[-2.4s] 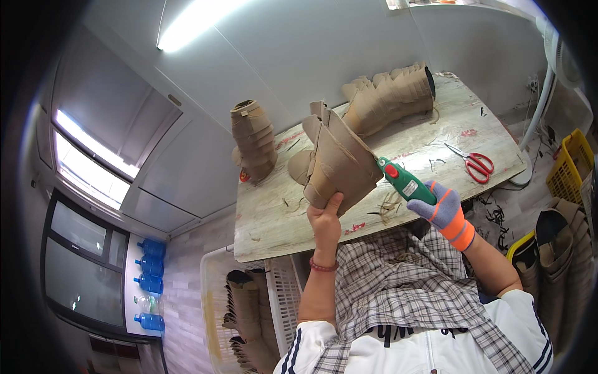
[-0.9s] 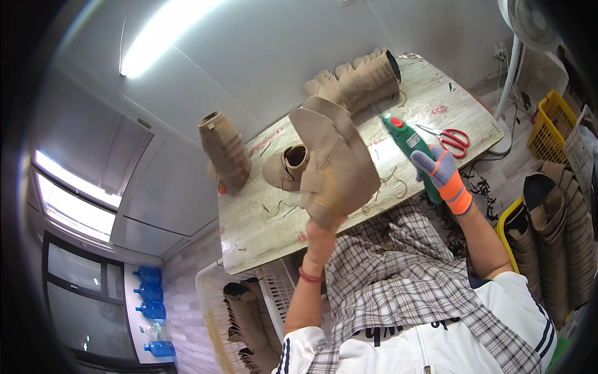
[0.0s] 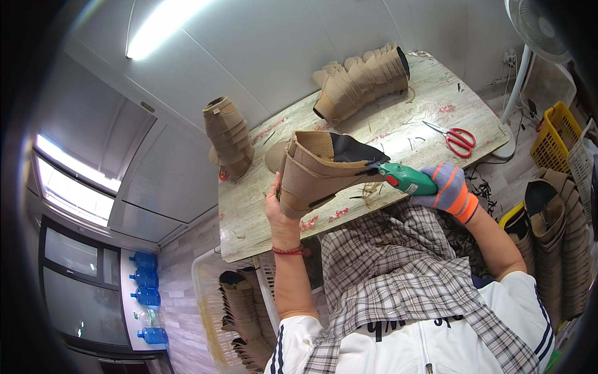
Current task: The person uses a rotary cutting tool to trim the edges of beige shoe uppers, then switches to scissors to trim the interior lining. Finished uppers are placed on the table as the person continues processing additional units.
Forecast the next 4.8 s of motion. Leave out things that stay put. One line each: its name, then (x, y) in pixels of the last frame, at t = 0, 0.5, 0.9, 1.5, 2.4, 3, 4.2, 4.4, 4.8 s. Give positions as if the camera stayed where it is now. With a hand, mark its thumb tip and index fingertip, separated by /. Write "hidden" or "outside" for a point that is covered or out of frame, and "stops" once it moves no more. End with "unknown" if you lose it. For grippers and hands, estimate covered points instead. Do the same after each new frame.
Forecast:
green electric cutter: (408, 180) (395, 183) (405, 162) (409, 156) (399, 142) (413, 160) (395, 179) (396, 172) (417, 156)
beige shoe upper: (313, 183) (316, 181) (292, 151) (262, 111) (331, 130) (313, 162) (320, 162) (321, 150) (282, 100)
beige shoe upper: (332, 152) (328, 146) (311, 121) (278, 132) stops
left hand: (275, 175)/(287, 163) (278, 177)/(292, 162) (295, 160)/(288, 151) (271, 128)/(267, 126) (354, 179)/(345, 174) (270, 164)/(280, 148) (289, 164)/(297, 149) (305, 157)/(303, 142) (305, 115)/(298, 119)
right hand: (412, 201)/(421, 178) (399, 208)/(405, 182) (407, 184)/(411, 169) (408, 175)/(415, 167) (402, 159)/(407, 166) (416, 181)/(425, 162) (398, 204)/(404, 179) (398, 196)/(402, 176) (415, 178)/(420, 170)

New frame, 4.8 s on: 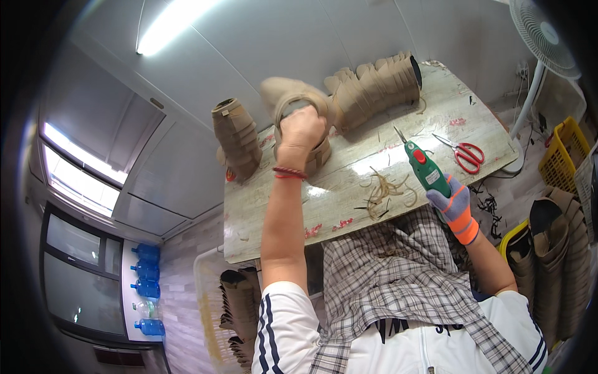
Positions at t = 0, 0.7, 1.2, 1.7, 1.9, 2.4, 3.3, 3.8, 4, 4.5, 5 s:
green electric cutter: (428, 171) (437, 173) (436, 171) (418, 177) (424, 182) (420, 189) (402, 186) (403, 173) (408, 169) (409, 177) (412, 177)
beige shoe upper: (297, 105) (281, 124) stops
beige shoe upper: hidden (343, 112) (352, 110) (313, 185) (308, 201) (314, 201) (333, 188) (327, 166) (330, 169) (337, 172) (346, 179)
beige shoe upper: hidden hidden (366, 95) (320, 166) (319, 182) (326, 182) (343, 165) (342, 141) (345, 143) (351, 149) (359, 156)
beige shoe upper: hidden hidden (365, 79) (324, 136) (331, 156) (346, 158) (363, 139) (353, 122) (358, 125) (362, 131) (368, 136)
left hand: (319, 122)/(312, 126) (330, 130)/(324, 129) (367, 133)/(361, 139) (282, 181)/(292, 168) (273, 192)/(281, 182) (279, 194)/(287, 181) (323, 199)/(321, 177) (346, 203)/(342, 195) (349, 204)/(346, 198) (351, 204)/(346, 192) (356, 205)/(349, 190)
right hand: (425, 194)/(430, 185) (433, 190)/(438, 185) (433, 189)/(439, 186) (420, 199)/(431, 178) (426, 202)/(438, 181) (424, 211)/(436, 188) (400, 212)/(412, 188) (402, 193)/(410, 187) (405, 190)/(415, 186) (408, 198)/(419, 192) (413, 197)/(419, 193)

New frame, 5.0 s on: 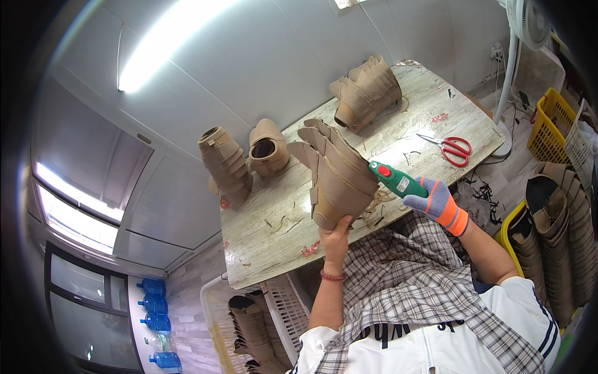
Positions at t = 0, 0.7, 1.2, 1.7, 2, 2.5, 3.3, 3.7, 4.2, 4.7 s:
green electric cutter: (399, 181) (399, 162) (412, 152) (397, 162) (402, 156) (393, 172) (398, 158) (400, 152) (414, 179) (409, 196)
beige shoe upper: (335, 194) (335, 186) (293, 127) (289, 129) (283, 125) (328, 170) (333, 161) (344, 168) (313, 200) (313, 206)
beige shoe upper: (344, 169) (346, 149) (303, 110) (300, 112) (295, 107) (337, 140) (337, 118) (349, 123) (332, 178) (331, 179)
beige shoe upper: (347, 151) (345, 128) (310, 97) (312, 101) (306, 96) (305, 138) stops
left hand: (348, 218)/(339, 203) (359, 225)/(355, 217) (308, 144)/(299, 149) (308, 141)/(298, 150) (298, 138)/(290, 133) (322, 177)/(314, 162) (357, 200)/(351, 193) (358, 210)/(354, 201) (276, 194)/(285, 183) (277, 201)/(283, 192)
right hand: (402, 201)/(408, 195) (398, 171)/(406, 181) (411, 159)/(417, 169) (397, 173)/(406, 177) (399, 171)/(409, 173) (394, 193)/(406, 180) (400, 169)/(408, 180) (404, 161)/(411, 174) (419, 198)/(426, 177) (415, 217)/(420, 194)

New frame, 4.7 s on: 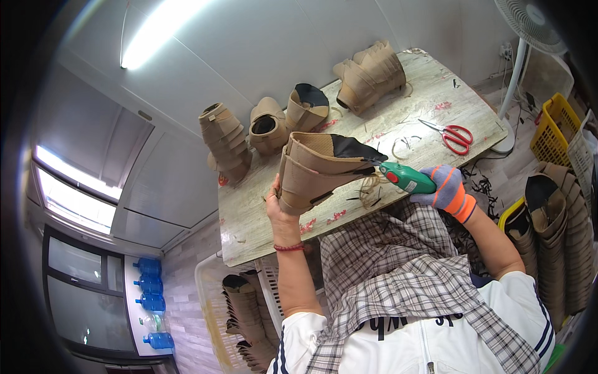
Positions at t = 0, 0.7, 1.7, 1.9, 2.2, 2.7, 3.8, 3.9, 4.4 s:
green electric cutter: (407, 179) (391, 178) (402, 149) (390, 156) (387, 161) (389, 148) (405, 171) (404, 171) (401, 174)
beige shoe upper: (310, 183) (317, 177) (274, 108) (312, 130) (324, 137) (320, 130) (309, 162) (308, 162) (317, 160)
beige shoe upper: (329, 153) (331, 144) (286, 95) stops
left hand: (275, 177)/(281, 168) (285, 175)/(294, 161) (271, 118)/(264, 109) (299, 146)/(290, 130) (322, 157)/(315, 140) (344, 173)/(343, 167) (270, 167)/(277, 155) (270, 168)/(277, 156) (280, 162)/(288, 150)
right hand: (412, 201)/(419, 178) (394, 201)/(401, 178) (402, 168)/(407, 161) (391, 177)/(397, 165) (387, 181)/(395, 170) (392, 167)/(398, 169) (407, 191)/(417, 172) (407, 192)/(416, 172) (403, 195)/(411, 173)

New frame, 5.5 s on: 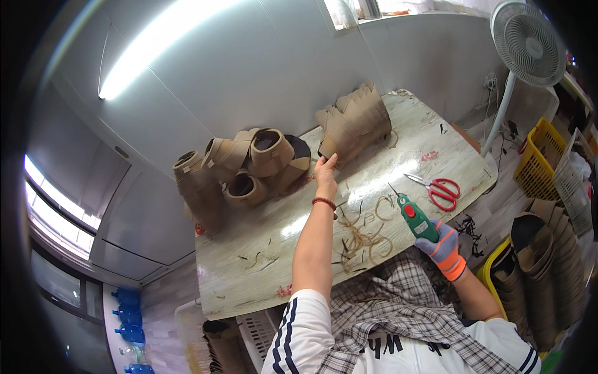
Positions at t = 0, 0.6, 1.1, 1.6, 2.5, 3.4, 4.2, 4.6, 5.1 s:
green electric cutter: (418, 222) (407, 220) (391, 240) (395, 225) (400, 246) (371, 268) (360, 261) (370, 257) (370, 237)
beige shoe upper: (340, 138) (320, 200) (319, 224) (326, 211) (289, 263) (284, 270) (267, 251) (294, 240) (295, 222)
beige shoe upper: hidden (333, 172) (334, 196) (333, 164) (305, 236) (300, 241) (229, 280) stops
left hand: (335, 155)/(330, 152) (313, 209)/(310, 194) (320, 247)/(316, 232) (344, 261)/(341, 254) (252, 259)/(261, 247) (249, 268)/(257, 255) (254, 276)/(243, 260) (295, 263)/(285, 245) (327, 263)/(324, 259)
right hand: (414, 243)/(422, 226) (404, 238)/(413, 228) (390, 262)/(398, 250) (395, 244)/(401, 244) (402, 267)/(413, 243) (378, 288)/(385, 263) (367, 287)/(372, 260) (373, 284)/(380, 260) (372, 261)/(378, 250)

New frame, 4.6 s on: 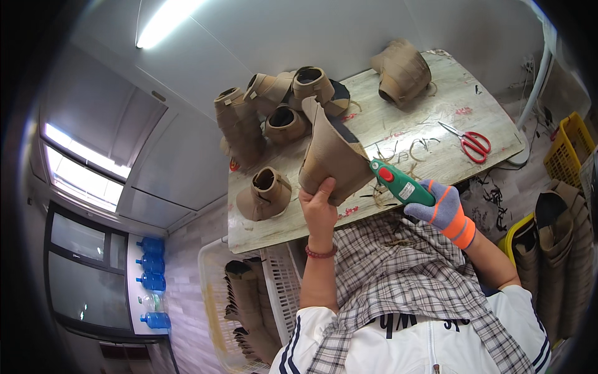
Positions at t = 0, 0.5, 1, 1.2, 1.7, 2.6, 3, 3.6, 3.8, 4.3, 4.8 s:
green electric cutter: (403, 185) (404, 164) (417, 147) (424, 162) (419, 186) (411, 195) (405, 199) (395, 188) (393, 185) (427, 162) (460, 147)
beige shoe upper: (332, 159) (334, 145) (357, 153) (332, 167) (326, 176) (329, 178) (330, 179) (314, 169) (320, 172) (259, 194) (253, 191)
left hand: (330, 181)/(322, 163) (361, 189)/(358, 184) (362, 202)/(361, 195) (304, 175)/(307, 161) (283, 176)/(289, 166) unknown
right hand: (404, 212)/(412, 192) (405, 187)/(411, 181) (419, 168)/(424, 171) (424, 182)/(432, 172) (422, 207)/(431, 184) (418, 218)/(423, 191) (413, 221)/(416, 192) (397, 212)/(402, 189) (396, 208)/(401, 186) (429, 184)/(432, 173) (460, 163)/(460, 161)

